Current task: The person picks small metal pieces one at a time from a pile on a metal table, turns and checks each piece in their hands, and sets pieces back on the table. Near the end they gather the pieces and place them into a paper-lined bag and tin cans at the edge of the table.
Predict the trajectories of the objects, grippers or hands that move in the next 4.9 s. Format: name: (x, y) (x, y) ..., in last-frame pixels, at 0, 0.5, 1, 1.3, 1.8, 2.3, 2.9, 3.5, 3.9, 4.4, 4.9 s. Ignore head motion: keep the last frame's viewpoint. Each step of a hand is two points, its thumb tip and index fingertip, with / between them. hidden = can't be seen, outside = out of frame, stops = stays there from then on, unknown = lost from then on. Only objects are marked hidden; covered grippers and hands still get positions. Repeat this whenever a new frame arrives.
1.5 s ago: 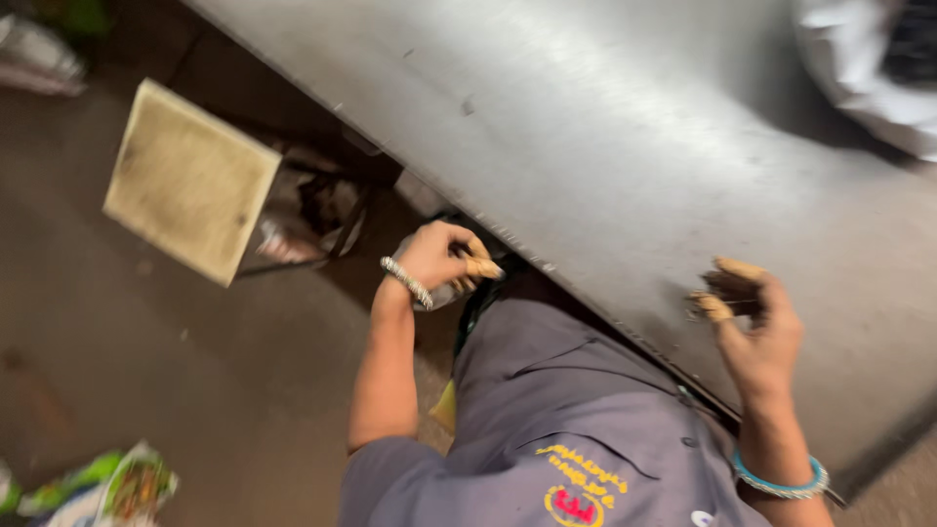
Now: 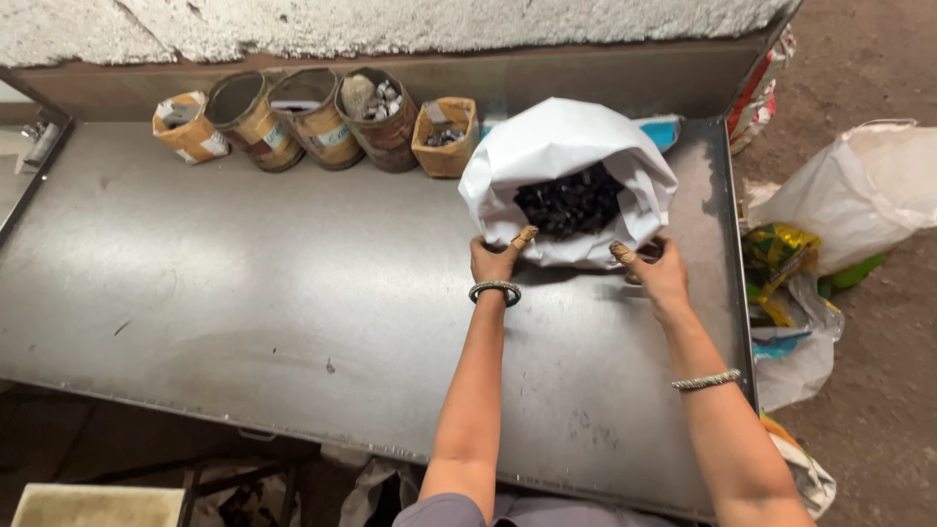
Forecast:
white sack of dark metal pieces: (568, 187) (571, 202) (581, 176) (586, 71) (560, 211) stops
small grey metal piece: hidden hidden hidden (539, 263) (539, 263) (543, 288) (599, 409) (580, 398) (534, 381) (513, 394) hidden
small grey metal piece: hidden hidden hidden (564, 267) (564, 267) (573, 303) (569, 382) (569, 382) (569, 382) (578, 380) (588, 402)
left hand: (536, 224)/(489, 228) (519, 226)/(503, 240) (515, 196)/(507, 212) (505, 72)/(505, 92) (503, 174)/(512, 187) (545, 297)/(546, 277) (576, 410)/(572, 390) (561, 406)/(557, 396) (520, 389)/(512, 380) (515, 368)/(529, 367) (593, 421)/(571, 406)
right hand: (610, 245)/(643, 228) (619, 237)/(645, 247) (647, 208)/(648, 199) (678, 65)/(675, 56) (663, 211)/(652, 215) (572, 307)/(589, 289) (620, 418)/(630, 401) (607, 422)/(614, 396) (590, 403)/(602, 378) (582, 388)/(583, 370) (618, 409)/(627, 391)

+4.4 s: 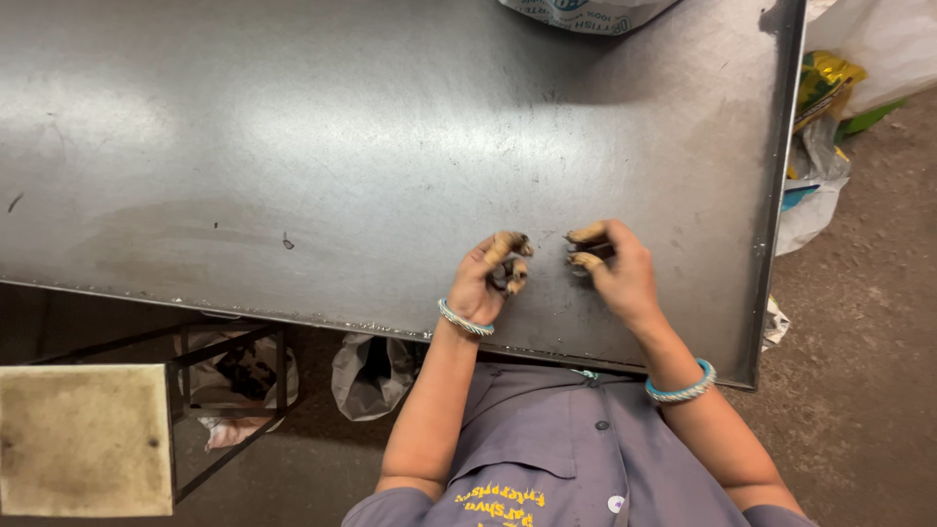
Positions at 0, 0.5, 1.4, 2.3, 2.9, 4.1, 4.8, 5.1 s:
small grey metal piece: (577, 249) (587, 273) (553, 276) (572, 274) (576, 276) hidden hidden hidden
left hand: (506, 238)/(522, 237) (591, 292)/(567, 277) (518, 265)/(520, 256) (555, 265)/(555, 261) (556, 268)/(566, 278) (390, 297)/(402, 298) (346, 369)/(314, 372) (260, 343)/(251, 342)
right hand: (579, 256)/(582, 237) (616, 277)/(628, 258) (565, 287)/(577, 265) (591, 291)/(607, 261) (600, 273)/(593, 258) (574, 137)/(573, 113) (597, 248)/(599, 239) (587, 284)/(585, 272)

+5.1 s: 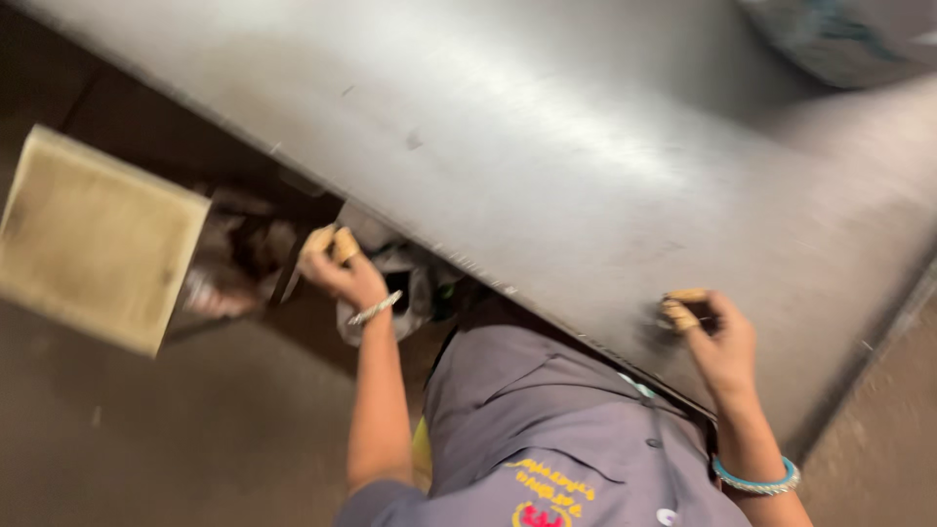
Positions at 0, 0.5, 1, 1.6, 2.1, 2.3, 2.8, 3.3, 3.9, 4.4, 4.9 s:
left hand: (341, 226)/(332, 221) (621, 301)/(622, 275) (653, 344)/(671, 303) (662, 334)/(663, 278) (658, 347)/(657, 324) (658, 348)/(650, 332) (662, 362)/(649, 349) (651, 357)/(643, 344) (644, 355)/(640, 340) (647, 354)/(650, 341) (624, 341)/(647, 327)
right hand: (674, 308)/(676, 297) (707, 351)/(713, 335) (675, 305)/(675, 288) (573, 271)/(574, 252) (547, 305)/(548, 287) (562, 312)/(549, 299) (535, 334)/(527, 324) (559, 327)/(558, 332) (551, 324)/(547, 328) (544, 318)/(537, 307) (694, 318)/(698, 299)

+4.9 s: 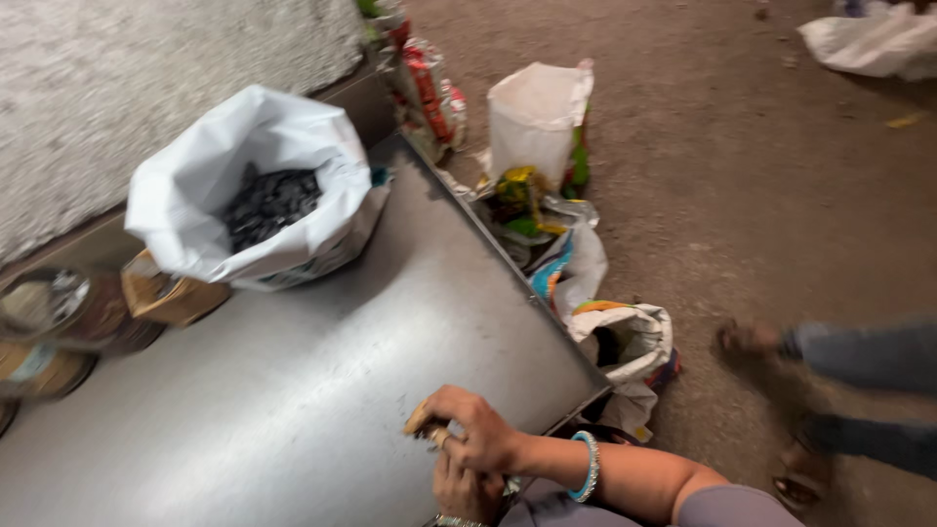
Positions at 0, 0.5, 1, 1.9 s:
left hand: (487, 457)/(477, 434) (499, 438)/(477, 421) stops
right hand: (434, 433)/(413, 429) outside stops

